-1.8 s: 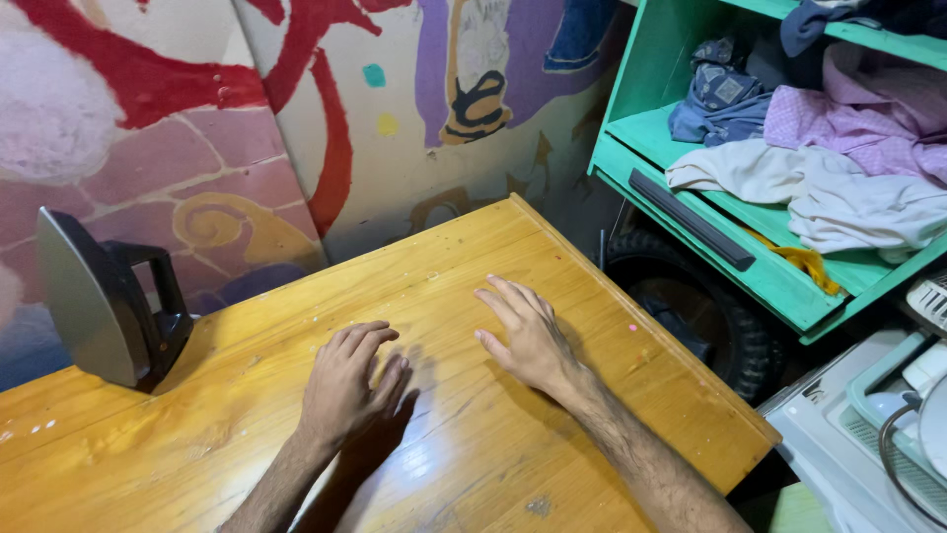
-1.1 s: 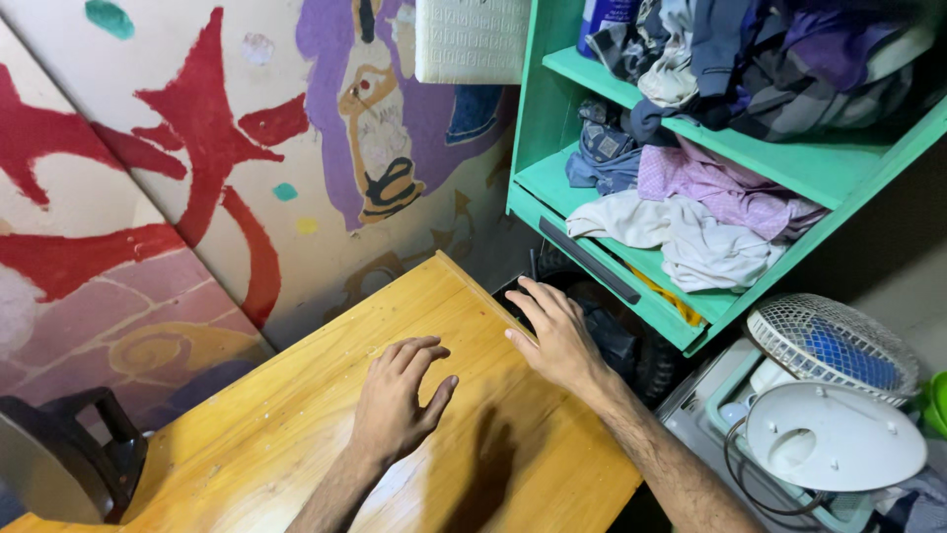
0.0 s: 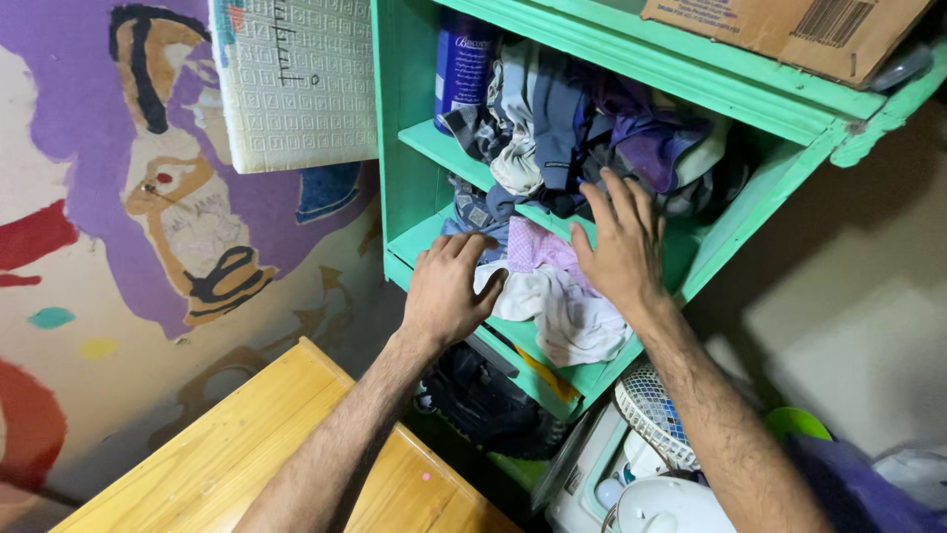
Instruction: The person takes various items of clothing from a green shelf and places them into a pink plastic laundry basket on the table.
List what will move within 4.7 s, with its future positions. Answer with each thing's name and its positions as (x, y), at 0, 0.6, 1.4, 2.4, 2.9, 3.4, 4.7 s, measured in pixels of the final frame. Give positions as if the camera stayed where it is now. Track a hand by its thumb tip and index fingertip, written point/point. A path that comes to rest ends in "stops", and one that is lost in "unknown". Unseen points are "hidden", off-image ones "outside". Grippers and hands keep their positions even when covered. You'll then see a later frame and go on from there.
bundle of pale green, blue and purple clothes: (574, 126) (553, 135) (551, 140) (547, 159) (533, 171) (526, 188) (464, 235)
left hand: (503, 276)/(492, 249) (542, 218)/(529, 193) (529, 220)/(514, 181) (541, 146)/(477, 127) (523, 176)/(504, 168) (532, 194)/(451, 114) (427, 253)/(430, 213)
right hand: (575, 230)/(586, 188) (606, 144)/(634, 91) (571, 168)/(608, 97) (594, 212)/(599, 176) (590, 223)/(594, 136) (588, 227)/(596, 190) (520, 275)/(514, 219)

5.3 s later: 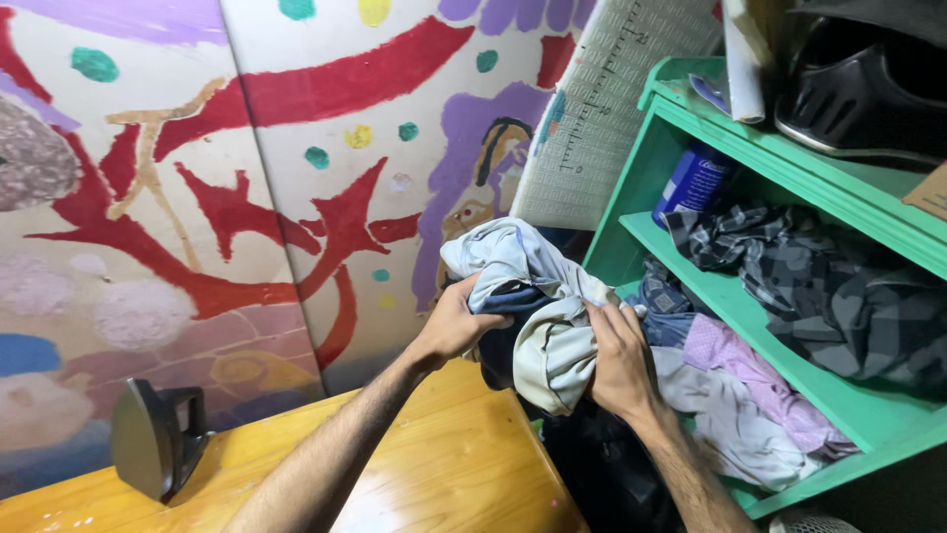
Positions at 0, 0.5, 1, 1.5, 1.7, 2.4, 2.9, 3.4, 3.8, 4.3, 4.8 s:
bundle of pale green, blue and purple clothes: (530, 311) (364, 374) (146, 497) outside outside outside outside outside outside outside outside
left hand: (508, 324)/(512, 283) (374, 370)/(376, 309) (198, 454)/(188, 384) outside outside outside outside outside outside outside outside
right hand: (590, 343)/(584, 297) (480, 363)/(457, 319) (308, 432)/(280, 379) outside outside outside outside outside outside outside outside

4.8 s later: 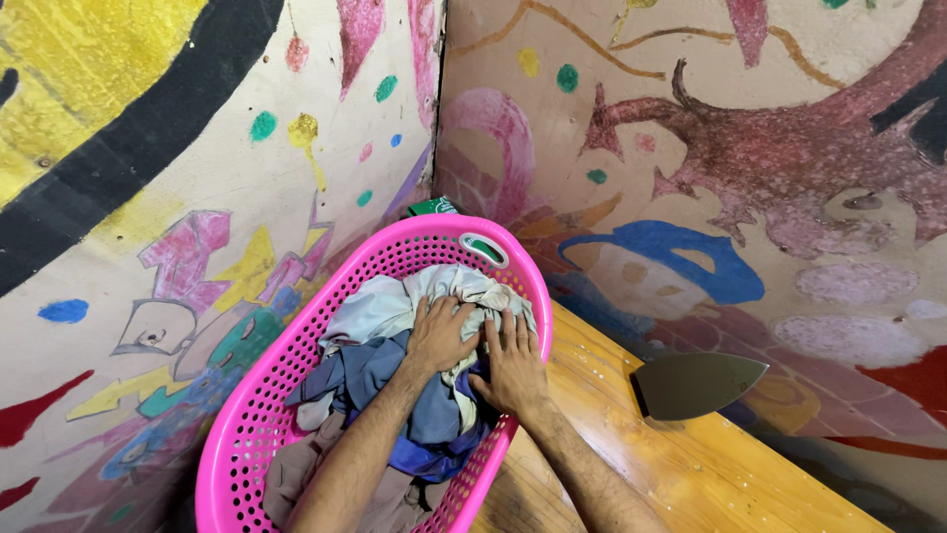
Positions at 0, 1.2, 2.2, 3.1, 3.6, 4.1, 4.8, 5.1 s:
left hand: (478, 336)/(471, 304) (462, 352)/(471, 314) (624, 403)/(645, 348) outside outside outside outside outside
right hand: (471, 379)/(492, 318) (489, 366)/(480, 327) (661, 414)/(685, 366) outside outside outside outside outside

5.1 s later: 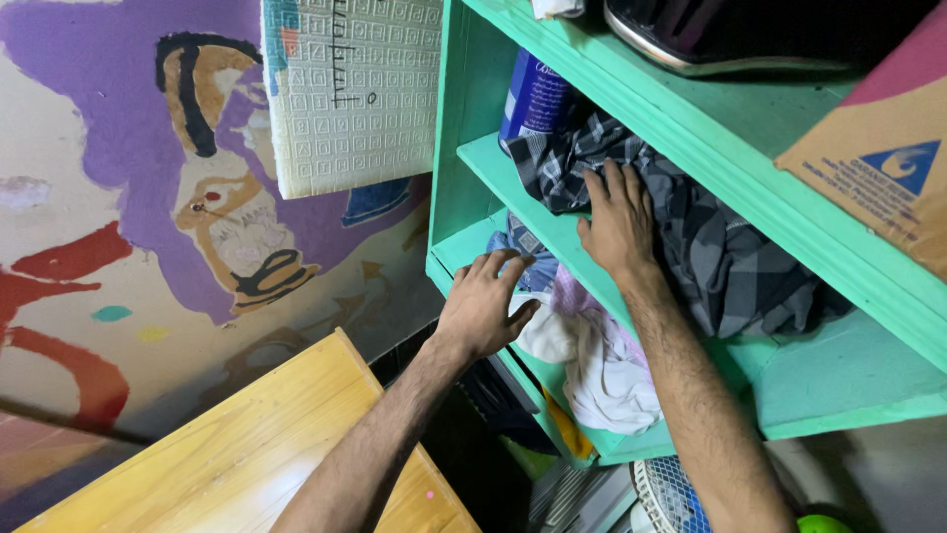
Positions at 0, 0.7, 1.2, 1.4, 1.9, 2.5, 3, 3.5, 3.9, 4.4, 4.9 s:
black and white plaid garment: (577, 160) (544, 167) (534, 236) (537, 239) (532, 238) (520, 233) (520, 245) (570, 263) (571, 258) (495, 251) (458, 255)
dark grey and black checkered shirt: (732, 266) (732, 266) (732, 266) (732, 266) (732, 266) (732, 266) (732, 266) (732, 266) (739, 251) (711, 231) (703, 227)
left hand: (533, 305)/(530, 258) (525, 264)/(513, 203) (533, 302)/(536, 190) (533, 295)/(533, 207) (511, 275)/(534, 212) (466, 270)/(487, 214) (469, 279)/(505, 219) (560, 324)/(627, 230) (539, 295)/(590, 230) (441, 273)/(478, 215) (387, 271)/(407, 212)
right hand: (581, 221)/(588, 170) (564, 195)/(581, 191) (553, 265)/(556, 262) (559, 270)/(561, 254) (566, 226)/(573, 208) (603, 195)/(604, 188) (596, 202)/(592, 193) (638, 242)/(630, 222) (664, 231)/(662, 206) (622, 206)/(640, 191) (593, 266)/(608, 199)

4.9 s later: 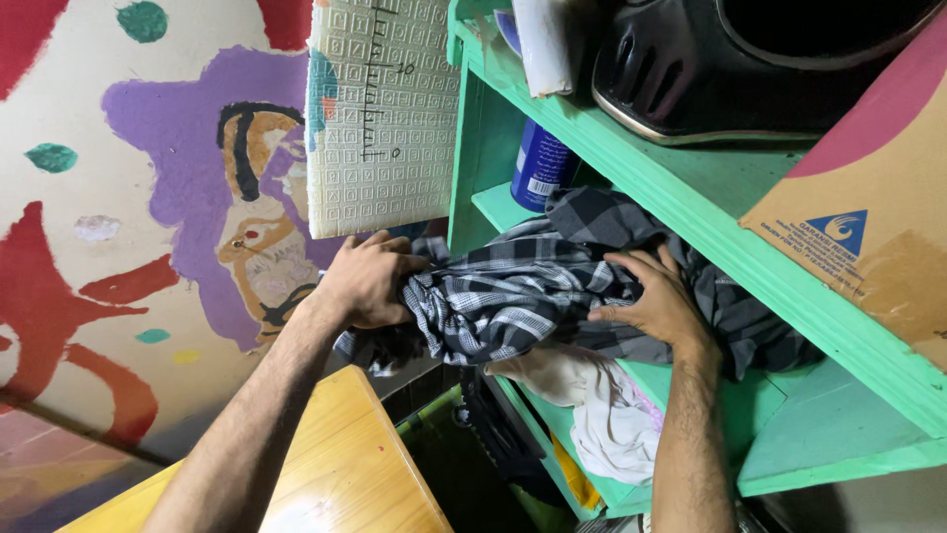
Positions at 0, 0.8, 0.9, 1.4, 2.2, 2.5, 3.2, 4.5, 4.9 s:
black and white plaid garment: (466, 303) (538, 334) (537, 336) (461, 309) (344, 341) (357, 359) (228, 477) outside hidden
dark grey and black checkered shirt: (695, 289) (695, 308) (697, 310) (696, 306) (679, 313) (633, 328) (633, 328) hidden hidden
left hand: (399, 316)/(421, 264) (493, 364)/(535, 332) (497, 368)/(538, 332) (415, 346)/(444, 290) (327, 376)/(329, 311) (343, 396)/(348, 330) (251, 498)/(215, 412) unknown
right hand: (593, 321)/(608, 258) (572, 297)/(568, 278) (572, 297)/(567, 283) (555, 305)/(578, 278) (550, 303)/(563, 288) (448, 389)/(448, 316) (292, 479)/(277, 411) outside unknown

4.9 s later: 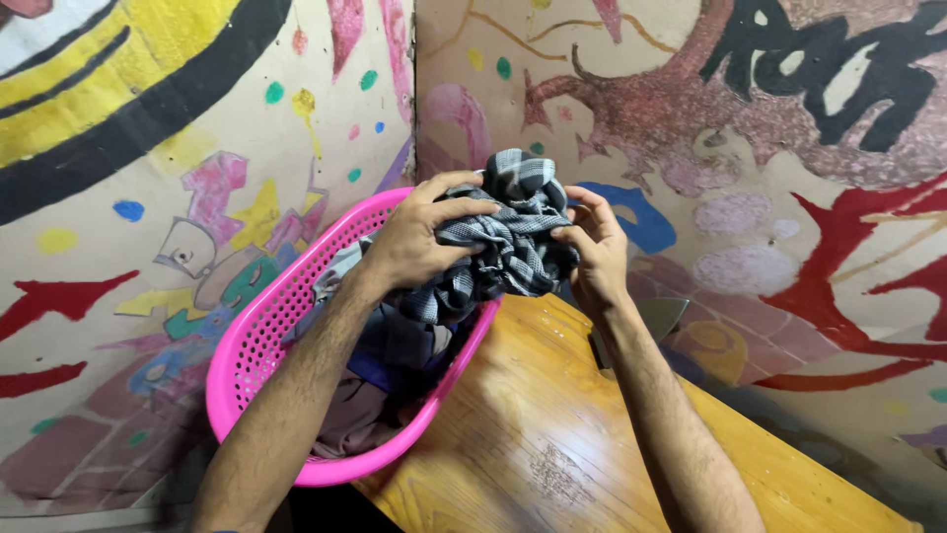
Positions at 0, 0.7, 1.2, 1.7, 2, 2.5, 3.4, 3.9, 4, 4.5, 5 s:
black and white plaid garment: (496, 240) (409, 262) (416, 277) (421, 272) (415, 272) (413, 285) (414, 283) (414, 288) (415, 287) (398, 273) (392, 292)
left hand: (481, 252)/(495, 210) (421, 267)/(425, 244) (449, 313)/(441, 266) (453, 297)/(448, 263) (467, 256)/(471, 228) (462, 250)/(456, 230) (460, 242)/(451, 225) (461, 248)/(453, 226) (462, 252)/(455, 226) (464, 260)/(467, 227) (554, 312)/(567, 277)
right hand: (556, 229)/(564, 189) (481, 272)/(480, 256) (456, 308)/(458, 258) (456, 298)/(465, 262) (437, 293)/(465, 260) (434, 302)/(462, 256) (434, 296)/(462, 253) (442, 296)/(461, 254) (451, 297)/(466, 257) (507, 282)/(509, 237) (597, 324)/(605, 274)

